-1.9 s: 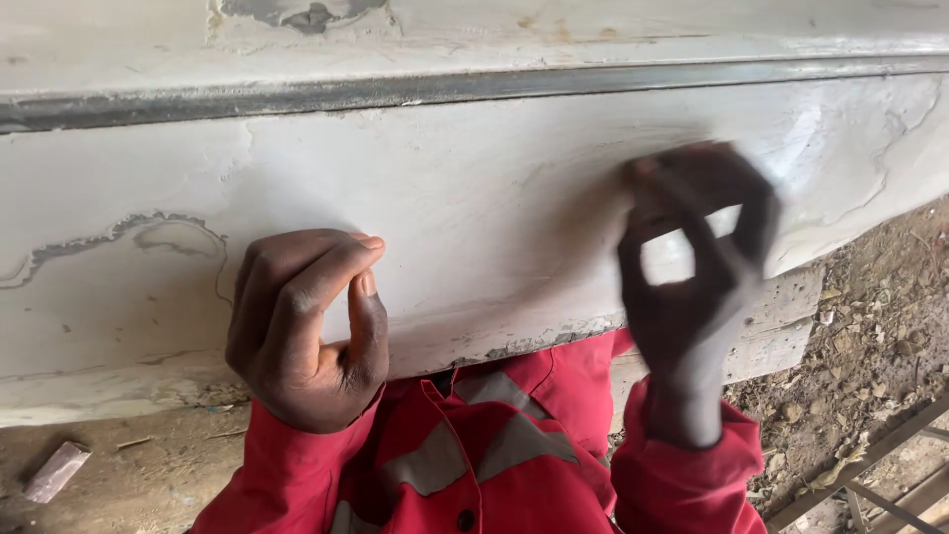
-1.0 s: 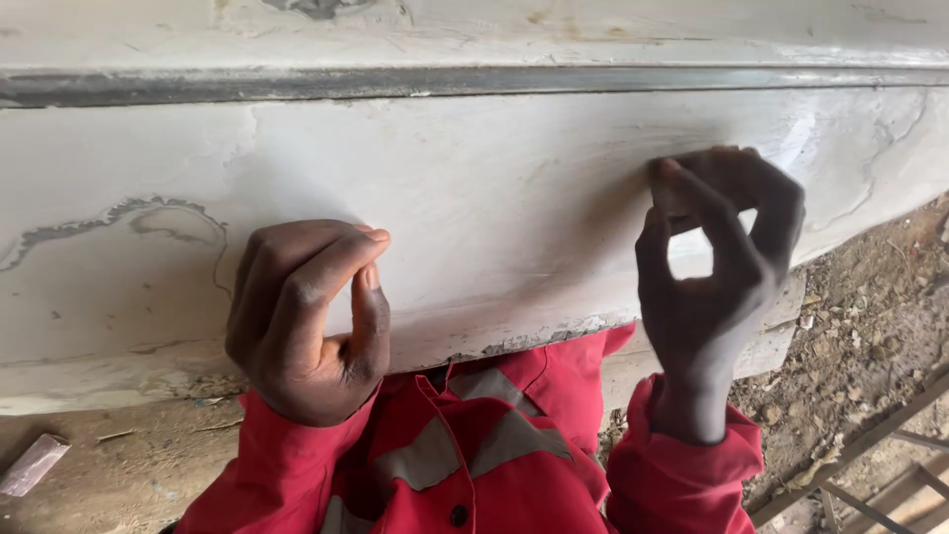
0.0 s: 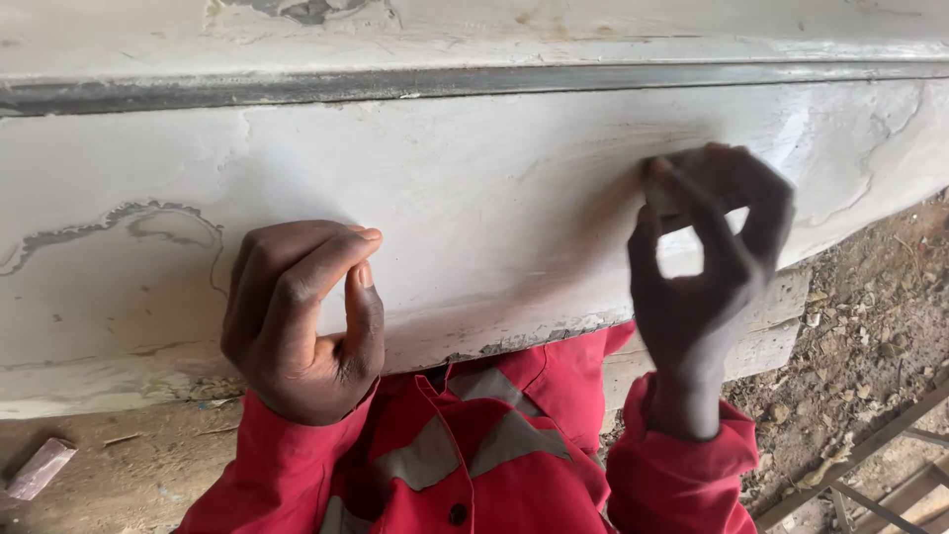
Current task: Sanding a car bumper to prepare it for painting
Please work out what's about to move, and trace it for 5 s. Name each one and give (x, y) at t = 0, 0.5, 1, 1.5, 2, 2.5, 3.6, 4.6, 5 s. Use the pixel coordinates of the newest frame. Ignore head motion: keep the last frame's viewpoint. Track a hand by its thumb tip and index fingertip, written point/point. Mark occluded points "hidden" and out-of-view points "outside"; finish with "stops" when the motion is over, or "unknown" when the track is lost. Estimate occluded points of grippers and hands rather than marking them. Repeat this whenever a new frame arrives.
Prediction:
folded reddish-brown sandpaper: (692, 188) (602, 214) (645, 195) (680, 182) (634, 188) (581, 223) (568, 221) (626, 227) (614, 241)
right hand: (648, 210)/(638, 174) (596, 226)/(580, 200) (614, 212)/(604, 180) (636, 194)/(626, 183) (610, 210)/(586, 187) (569, 240)/(548, 220) (553, 235)/(533, 220) (592, 243)/(573, 226) (583, 255)/(567, 235)

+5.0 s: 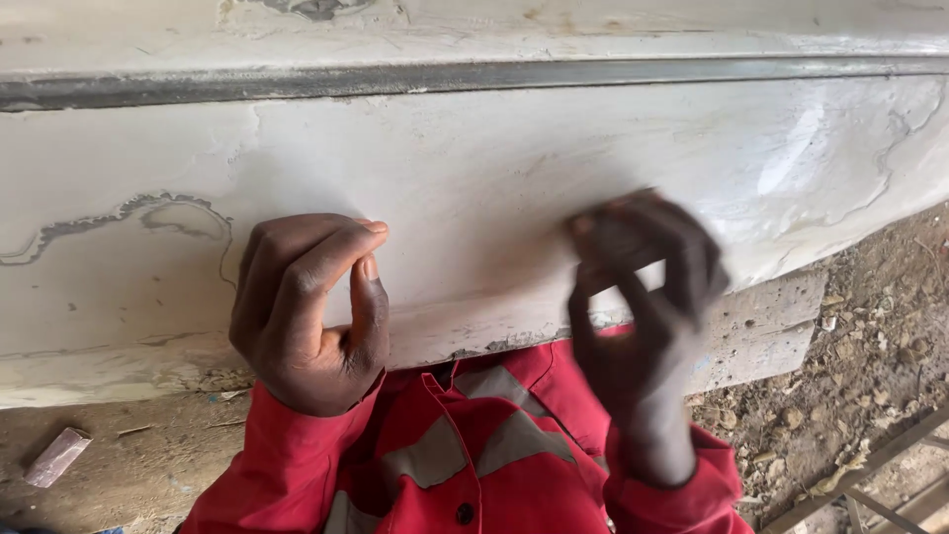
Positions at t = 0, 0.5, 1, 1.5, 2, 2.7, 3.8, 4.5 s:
folded reddish-brown sandpaper: (620, 239) (591, 244) (647, 213) (564, 251) (638, 206) (610, 219) (624, 196) (603, 204)
right hand: (588, 252)/(572, 232) (580, 259)/(556, 237) (605, 235)/(587, 210) (546, 261)/(527, 250) (597, 227)/(584, 211) (580, 231)/(565, 221) (583, 214)/(572, 202) (572, 222)/(555, 207)

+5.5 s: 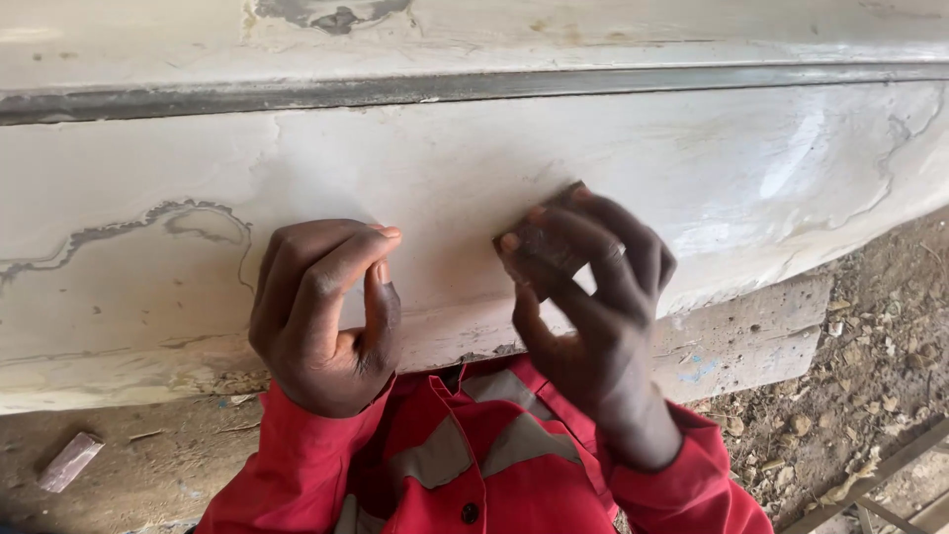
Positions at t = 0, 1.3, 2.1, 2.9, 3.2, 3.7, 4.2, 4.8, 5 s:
folded reddish-brown sandpaper: (552, 240) (623, 195) (621, 197) (621, 189) (473, 329) (503, 388) (469, 363) (414, 361) (413, 346)
left hand: (363, 253)/(387, 238) (365, 257)/(387, 241) (364, 255)/(389, 240) (362, 256)/(386, 241) (363, 282)/(379, 262) (472, 396)/(469, 394) (462, 382)/(449, 387) (415, 376)/(406, 383) (411, 352)/(398, 351)
right hand: (547, 253)/(520, 241) (587, 220)/(563, 202) (588, 218)/(565, 193) (587, 213)/(560, 191) (462, 368)/(438, 346) (737, 352)/(716, 322) (861, 327)/(850, 351) (614, 351)/(608, 382) (551, 381)/(559, 411)

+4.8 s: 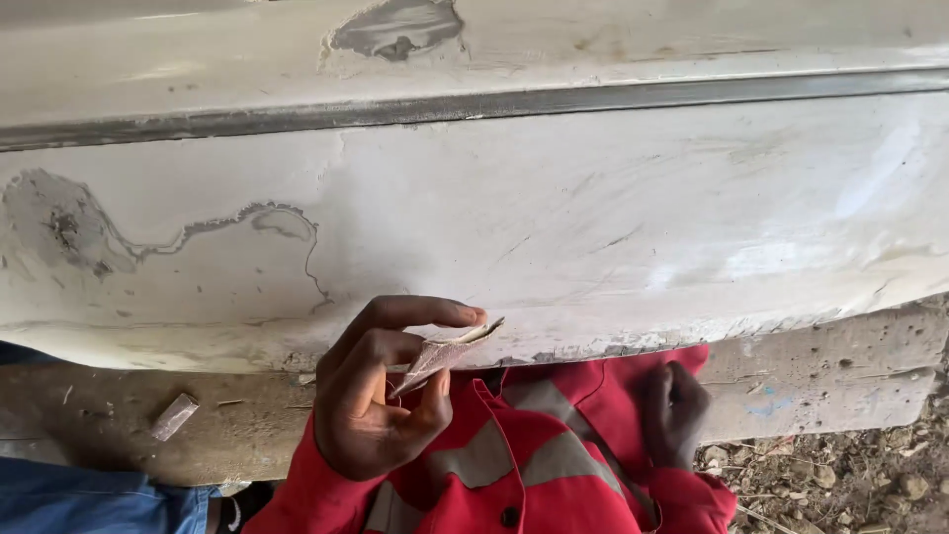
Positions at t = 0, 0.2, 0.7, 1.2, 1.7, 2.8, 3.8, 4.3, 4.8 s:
folded reddish-brown sandpaper: (443, 355) (444, 340) (411, 312) (416, 293) (418, 292) (468, 240) (482, 249) (484, 260) (484, 269)
left hand: (443, 368)/(435, 373) (442, 346)/(430, 343) (424, 328)/(385, 288) (421, 311)/(383, 259) (428, 287)/(431, 273) (477, 245)/(443, 191) (504, 241)/(518, 235) (502, 311)/(514, 240) (519, 308)/(482, 210)
right hand: (667, 373)/(660, 406) (592, 396)/(600, 428) (522, 379)/(516, 398) (703, 405)/(702, 431) (777, 233)/(711, 245) (769, 228)/(707, 243) stops

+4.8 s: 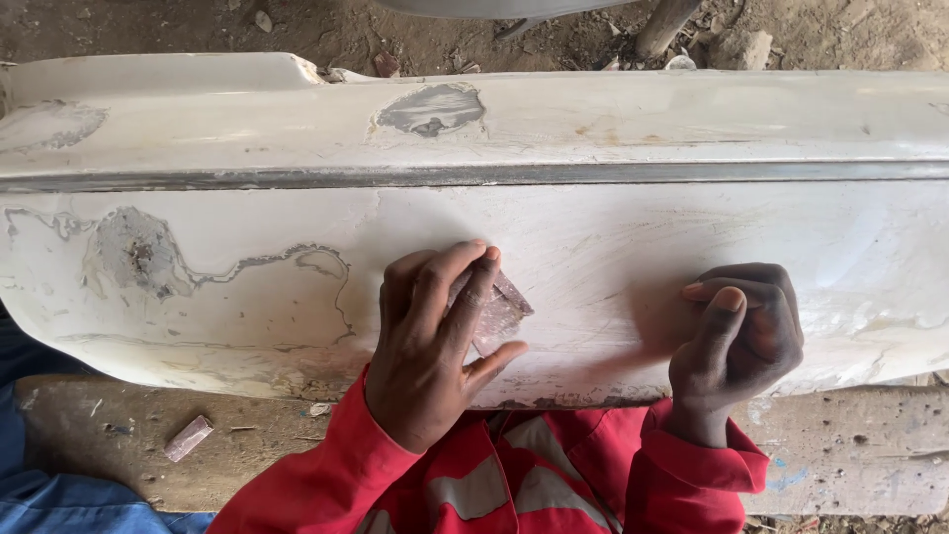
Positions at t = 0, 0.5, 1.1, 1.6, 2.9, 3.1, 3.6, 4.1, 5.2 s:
folded reddish-brown sandpaper: (491, 309) (508, 267) (515, 256) (509, 260) (572, 335) (551, 291) (531, 313) (539, 326) (529, 265)
left hand: (522, 347)/(492, 257) (509, 283)/(485, 230) (507, 268)/(486, 221) (482, 257)/(506, 229) (558, 365)/(584, 334) (551, 322)/(565, 290) (522, 330)/(548, 308) (521, 349)/(553, 322) (531, 299)/(545, 269)

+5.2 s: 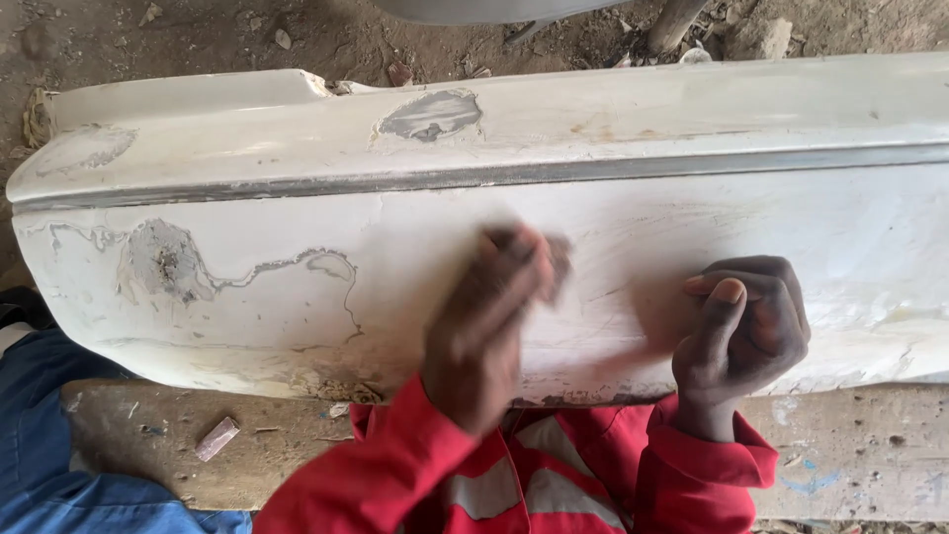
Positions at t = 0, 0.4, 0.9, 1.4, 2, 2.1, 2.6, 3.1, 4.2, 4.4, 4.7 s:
folded reddish-brown sandpaper: (529, 263) (463, 213) (491, 265) (504, 335) (490, 338) (490, 337) (525, 312) (506, 257) (504, 260) (554, 288) (474, 216)
left hand: (532, 297)/(545, 266) (464, 245)/(486, 214) (487, 292)/(504, 265) (487, 362)/(518, 331) (485, 366)/(508, 336) (482, 364)/(506, 336) (508, 331)/(536, 302) (500, 273)/(522, 251) (512, 281)/(526, 270) (541, 294)/(568, 296) (482, 251)/(508, 230)

